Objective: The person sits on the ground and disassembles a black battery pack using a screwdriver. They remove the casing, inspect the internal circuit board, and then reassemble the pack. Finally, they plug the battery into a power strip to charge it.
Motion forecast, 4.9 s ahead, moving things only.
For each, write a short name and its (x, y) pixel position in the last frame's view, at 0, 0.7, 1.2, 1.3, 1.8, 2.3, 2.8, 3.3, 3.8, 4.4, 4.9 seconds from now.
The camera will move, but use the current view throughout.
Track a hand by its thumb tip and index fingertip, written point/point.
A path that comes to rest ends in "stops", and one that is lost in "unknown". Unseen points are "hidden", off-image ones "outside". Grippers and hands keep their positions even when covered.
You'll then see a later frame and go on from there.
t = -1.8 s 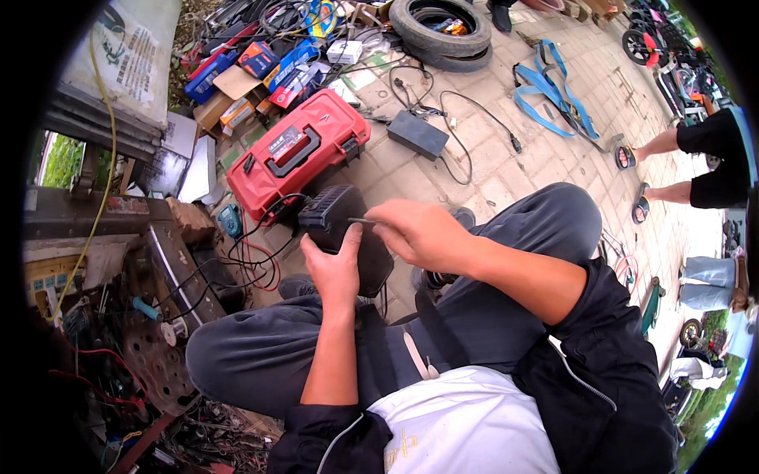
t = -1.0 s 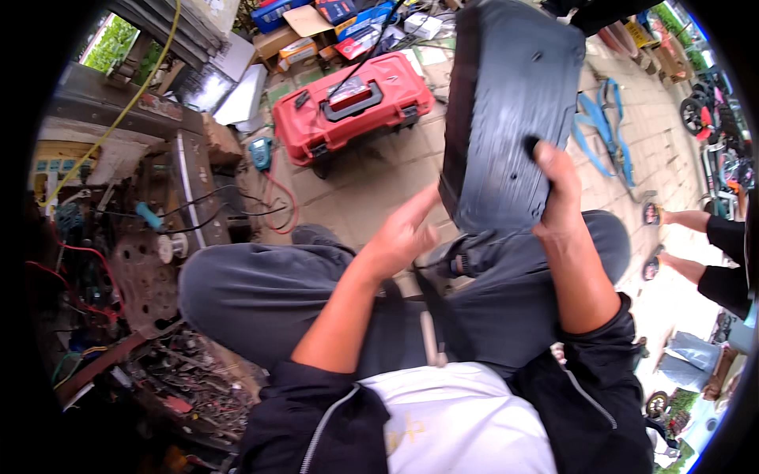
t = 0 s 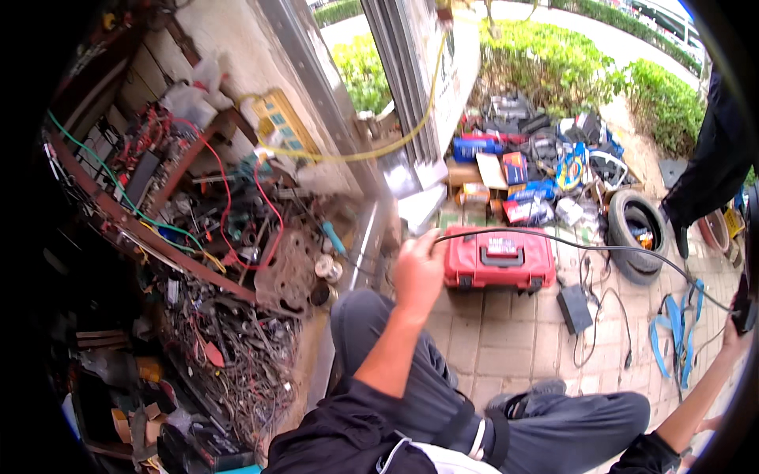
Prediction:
large black charger with green LEDs and cord: (746, 290) (631, 257) (599, 253) (596, 253) (605, 250) (610, 256) (606, 256) (586, 251) (590, 251) (579, 254) (575, 252)
left hand: (442, 245)/(435, 233) (292, 203)/(288, 204) (299, 171)/(285, 174) (298, 170)/(285, 173) (298, 180)/(286, 183) (363, 194)/(354, 192) (309, 165)/(310, 174) (263, 137)/(254, 142) (266, 132)/(254, 139) (262, 131)/(251, 134) (261, 123)/(250, 127)

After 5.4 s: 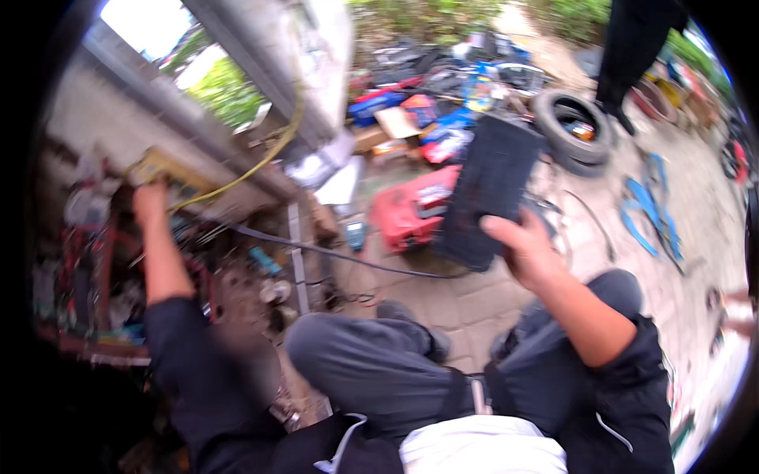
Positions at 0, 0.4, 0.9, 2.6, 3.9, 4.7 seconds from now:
large black charger with green LEDs and cord: (489, 192) (466, 162) (445, 171) (506, 160) (687, 239) (697, 230)
left hand: (171, 167)/(163, 180) (474, 236)/(450, 166) (350, 177)/(421, 167) (387, 144)/(385, 137) (492, 174)/(491, 168) (479, 182)/(480, 168)
right hand: (491, 218)/(483, 195) (481, 189)/(483, 166) (504, 167)/(483, 168) (523, 148)/(505, 148) (701, 252)/(691, 247) (711, 252)/(702, 248)

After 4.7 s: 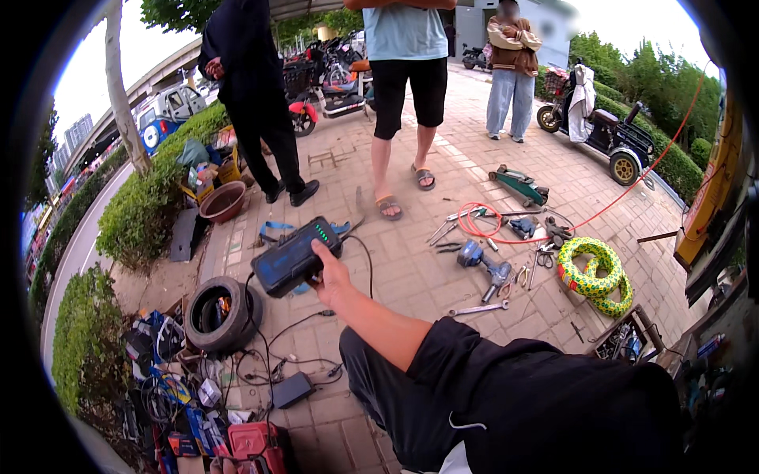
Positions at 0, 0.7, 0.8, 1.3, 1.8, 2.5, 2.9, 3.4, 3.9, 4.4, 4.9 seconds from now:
large black charger with green LEDs and cord: (296, 256) (285, 215) (279, 217) (366, 321) (379, 309) (361, 310) (340, 316) (307, 283) (245, 343) (240, 350) (241, 354)
small black power adapter: (292, 390) (292, 390) (292, 390) (292, 390) (292, 390) (201, 343) (144, 435) outside outside stops
left hand: (238, 463)/(228, 456) (232, 466)/(224, 460) (231, 463)/(224, 458) outside (310, 425)/(293, 404) (212, 357)/(182, 341) (156, 453)/(123, 433) (254, 471)/outside outside outside outside
right hand: (315, 242)/(315, 246) (289, 197)/(287, 176) (277, 179)/(274, 161) (365, 306)/(375, 307) (381, 298)/(391, 299) (366, 296)/(372, 299) (346, 301)/(348, 309) (320, 263)/(322, 272) (246, 313)/(253, 322) (240, 324)/(245, 327) (241, 328)/(247, 330)

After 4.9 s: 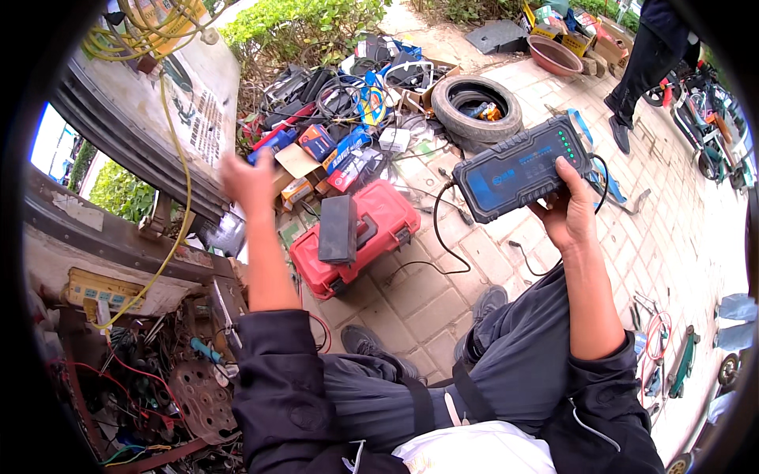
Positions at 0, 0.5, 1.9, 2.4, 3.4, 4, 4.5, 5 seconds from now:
large black charger with green LEDs and cord: (522, 169) (530, 174) (553, 160) (613, 167) (695, 200) (650, 162) (656, 189) (649, 185)
red plastic toolbox: (358, 237) (359, 235) (324, 225) hidden hidden (449, 233) stops
left hand: (272, 154)/(245, 155) (381, 249)/(390, 229) (357, 232)/(337, 218) (450, 207)/(458, 207) (344, 208)/(326, 219) (351, 209)/(343, 221) (388, 202)/(388, 197) (368, 206)/(370, 196)
right hand: (562, 162)/(552, 164) (567, 165)/(556, 166) (593, 157)/(582, 160) (640, 171)/(622, 160) (717, 209)/(701, 199) (670, 159)/(662, 157) (675, 187)/(667, 187) (670, 182)/(662, 181)

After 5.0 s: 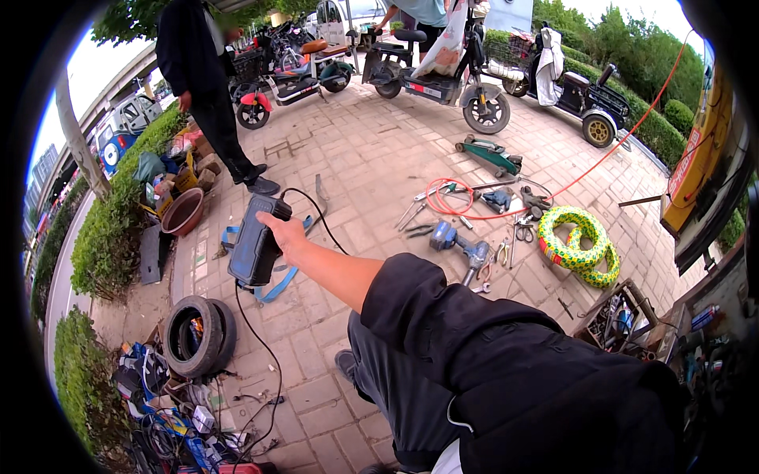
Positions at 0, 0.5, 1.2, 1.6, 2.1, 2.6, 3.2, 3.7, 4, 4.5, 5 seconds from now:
large black charger with green LEDs and cord: (259, 241) (261, 240) (262, 240) (269, 236) (267, 236) (273, 231) (302, 206) (295, 214) stops
right hand: (259, 215)/(263, 218) (261, 215)/(266, 218) (262, 215)/(267, 218) (267, 212)/(272, 215) (271, 207)/(280, 209) (276, 203)/(289, 209) (307, 183)/(314, 189) (303, 188)/(313, 195) stops

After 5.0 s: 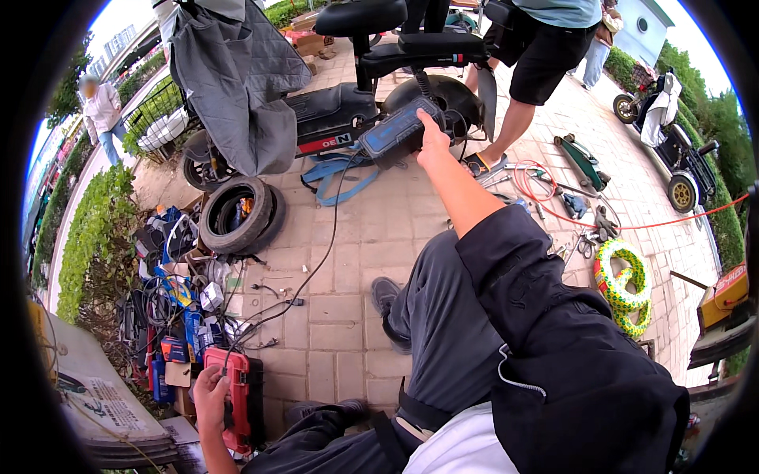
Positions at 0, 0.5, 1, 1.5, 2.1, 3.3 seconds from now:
large black charger with green LEDs and cord: (401, 132) (397, 135) (404, 127) (392, 131) (389, 157) (378, 245)
left hand: (226, 379)/(219, 367) (227, 378)/(220, 367) (226, 374)/(221, 361) (208, 373)/(206, 365) (187, 369)/(184, 365) (193, 264)/(194, 263)
right hand: (419, 110)/(422, 122) (419, 110)/(423, 121) (425, 107)/(424, 116) (415, 111)/(412, 122) (396, 130)/(402, 137) (320, 169)/(326, 175)

